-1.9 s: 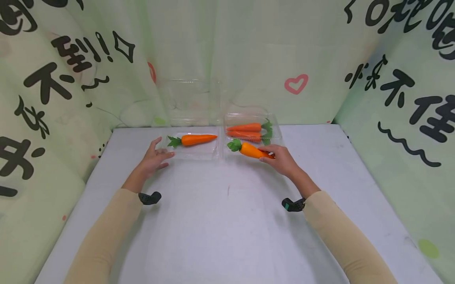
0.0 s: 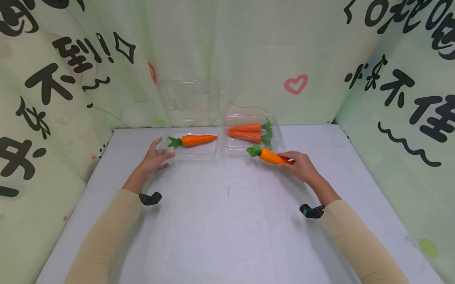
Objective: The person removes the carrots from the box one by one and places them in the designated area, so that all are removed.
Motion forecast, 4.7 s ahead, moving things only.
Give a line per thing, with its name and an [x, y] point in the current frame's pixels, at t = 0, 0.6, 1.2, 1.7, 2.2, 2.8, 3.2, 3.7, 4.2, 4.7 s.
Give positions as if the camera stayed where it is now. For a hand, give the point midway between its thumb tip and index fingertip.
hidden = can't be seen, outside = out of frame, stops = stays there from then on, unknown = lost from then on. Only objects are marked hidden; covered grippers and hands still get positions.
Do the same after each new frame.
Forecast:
toy carrot with rounded green leaves: [271, 157] [276, 158] [281, 159] [283, 160] [285, 161] [289, 162] [290, 162] [292, 162] [293, 160] [295, 159]
right hand: [283, 160] [288, 160] [293, 162] [295, 163] [297, 164] [301, 165] [302, 166] [303, 165] stops

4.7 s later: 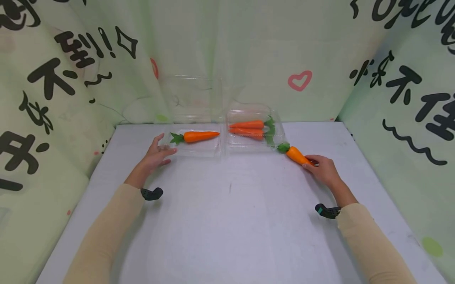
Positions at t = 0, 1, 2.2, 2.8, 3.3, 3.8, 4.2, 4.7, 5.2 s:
right hand: [308, 160] [306, 151] [277, 140] [267, 138] [261, 136] [257, 135] [252, 135] [248, 135] [244, 134]

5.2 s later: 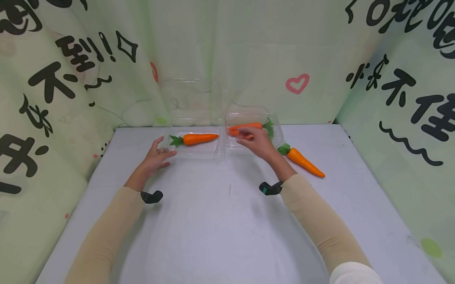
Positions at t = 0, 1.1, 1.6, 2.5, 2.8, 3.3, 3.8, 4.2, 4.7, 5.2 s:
right hand: [242, 136] [231, 138] [226, 138] [217, 142] [215, 142] [213, 142] [211, 141] stops

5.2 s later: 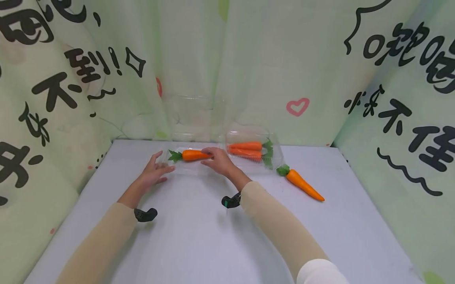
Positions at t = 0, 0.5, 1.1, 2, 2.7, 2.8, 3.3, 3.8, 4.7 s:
toy carrot with spiky green leaves: [194, 155] [194, 155] [194, 156] [192, 155] [192, 155] [192, 155] [192, 162] [190, 160] [202, 141]
right hand: [208, 157] [206, 156] [206, 155] [205, 153] [203, 154] [203, 155] [203, 159] [203, 158] [214, 143]

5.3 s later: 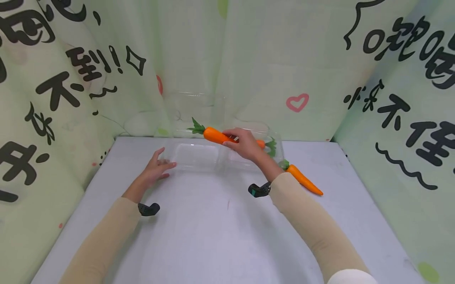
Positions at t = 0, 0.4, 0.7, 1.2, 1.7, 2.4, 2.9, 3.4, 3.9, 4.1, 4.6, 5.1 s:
toy carrot with spiky green leaves: [216, 136] [225, 137] [232, 140] [246, 147] [259, 148] [277, 157] [285, 163] [299, 162] [305, 165] stops
right hand: [228, 139] [237, 141] [243, 144] [255, 148] [269, 152] [287, 161] [297, 166] [308, 166] [317, 168] [318, 169] [317, 171] [316, 172]

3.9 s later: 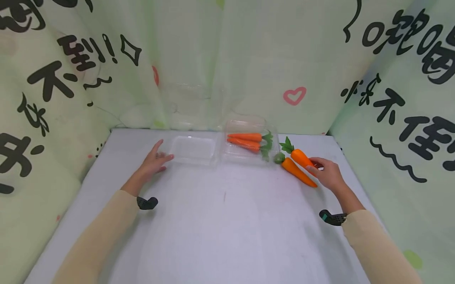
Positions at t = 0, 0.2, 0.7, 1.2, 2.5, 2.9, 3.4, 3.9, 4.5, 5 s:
clear plastic clamshell box with open lid: [193, 148] [193, 148] [193, 148] [193, 148] [193, 153] [192, 156] [189, 163] [186, 173] stops
left hand: [176, 148] [175, 147] [174, 147] [175, 147] [174, 142] [185, 138] [204, 139] [220, 139] [234, 141] [239, 143]
right hand: [312, 162] [314, 163] [312, 165] [311, 165] [298, 156] [291, 155] [286, 156] [283, 156] stops

